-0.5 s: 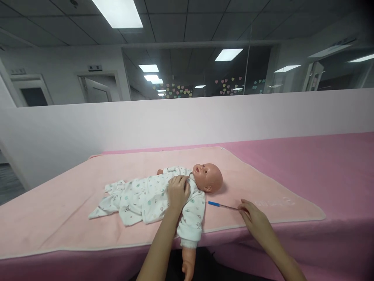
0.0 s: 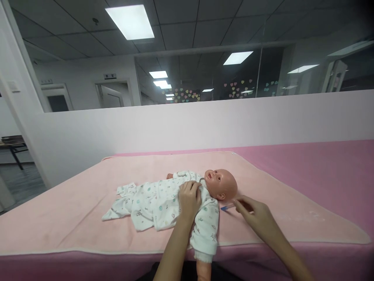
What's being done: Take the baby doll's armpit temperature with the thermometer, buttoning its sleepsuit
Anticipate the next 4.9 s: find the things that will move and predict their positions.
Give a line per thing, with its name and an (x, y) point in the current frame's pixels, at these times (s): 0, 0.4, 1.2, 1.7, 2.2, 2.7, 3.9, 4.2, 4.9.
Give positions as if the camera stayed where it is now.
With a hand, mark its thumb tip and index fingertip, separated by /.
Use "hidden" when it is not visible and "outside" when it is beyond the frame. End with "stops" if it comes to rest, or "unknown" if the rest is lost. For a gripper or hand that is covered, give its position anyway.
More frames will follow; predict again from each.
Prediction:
glass thermometer with blue end: (231, 206) (231, 206) (209, 170) (215, 176) (247, 136) (217, 207) (223, 207) (235, 212) (242, 214)
right hand: (234, 202)/(232, 206) (233, 194)/(233, 200) (209, 150)/(211, 163) (219, 159)/(215, 171) (228, 142)/(225, 160) (218, 177)/(226, 189) (225, 189)/(231, 200) (240, 200)/(244, 208) (204, 189)/(198, 189)

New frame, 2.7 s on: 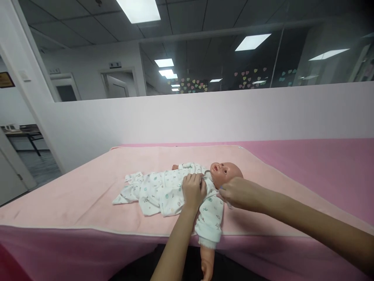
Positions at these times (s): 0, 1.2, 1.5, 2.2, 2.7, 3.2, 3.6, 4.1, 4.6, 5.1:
glass thermometer with blue end: (225, 199) (228, 199) (240, 205) (246, 207) stops
left hand: (202, 181)/(204, 179) (201, 179)/(203, 178) (201, 180)/(204, 178) (200, 179)/(202, 179) (198, 177)/(200, 176) (198, 178)/(199, 176) (185, 181)/(187, 178) (190, 182)/(190, 179) stops
right hand: (226, 170)/(234, 182) (231, 183)/(236, 193) (245, 194)/(248, 202) (209, 181)/(203, 181) (204, 178)/(197, 173) (203, 176)/(198, 172) (206, 176)/(199, 172) (199, 181)/(195, 176) (196, 181)/(192, 179) (195, 180)/(193, 182)

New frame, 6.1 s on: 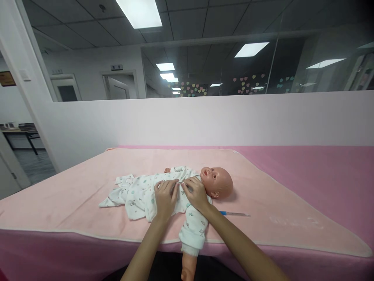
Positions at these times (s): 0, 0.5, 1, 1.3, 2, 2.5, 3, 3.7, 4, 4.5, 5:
left hand: (177, 185)/(180, 183) (178, 186)/(179, 181) (179, 186)/(179, 185) (166, 184)/(167, 182) (161, 189)/(164, 191) (165, 190)/(165, 187) (165, 190)/(166, 188) (165, 190)/(167, 187) (163, 190)/(165, 187) (154, 190)/(157, 184) (188, 176)/(189, 177)
right hand: (184, 184)/(182, 188) (184, 184)/(182, 188) (184, 184)/(181, 187) (185, 184)/(183, 189) (185, 185)/(183, 189) (185, 185)/(183, 189) (186, 185)/(184, 189) (186, 185)/(184, 189) (186, 185)/(184, 189) (191, 187)/(185, 180) (231, 210)/(225, 208)

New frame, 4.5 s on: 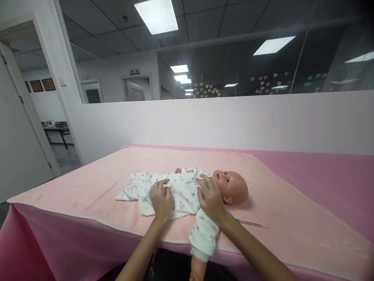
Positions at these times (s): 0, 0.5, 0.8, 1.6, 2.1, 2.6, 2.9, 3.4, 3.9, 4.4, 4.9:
glass thermometer with blue end: (248, 223) (241, 221) (246, 224) (198, 178) hidden hidden hidden hidden hidden hidden hidden
left hand: (166, 188)/(169, 182) (199, 178)/(200, 178) (202, 187)/(202, 183) (186, 170)/(188, 172) (187, 169)/(187, 175) (186, 170)/(189, 168) (186, 172)/(187, 169) (179, 169)/(185, 163) (180, 169)/(192, 162) (183, 168)/(189, 165) (183, 171)/(188, 167)
right hand: (202, 189)/(197, 181) (245, 218)/(238, 215) (256, 225)/(250, 222) (205, 179)/(204, 186) (198, 174)/(194, 173) (196, 177)/(193, 172) (195, 175)/(193, 171) (197, 175)/(194, 171) (197, 175)/(192, 170) (198, 175)/(193, 171) (198, 181)/(197, 177)

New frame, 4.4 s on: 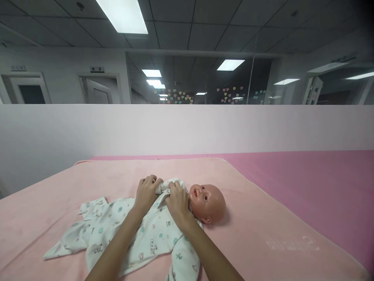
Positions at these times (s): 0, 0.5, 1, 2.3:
right hand: (175, 196)/(169, 190) (175, 204)/(173, 199) (205, 184)/(202, 185) (214, 188)/(203, 190)

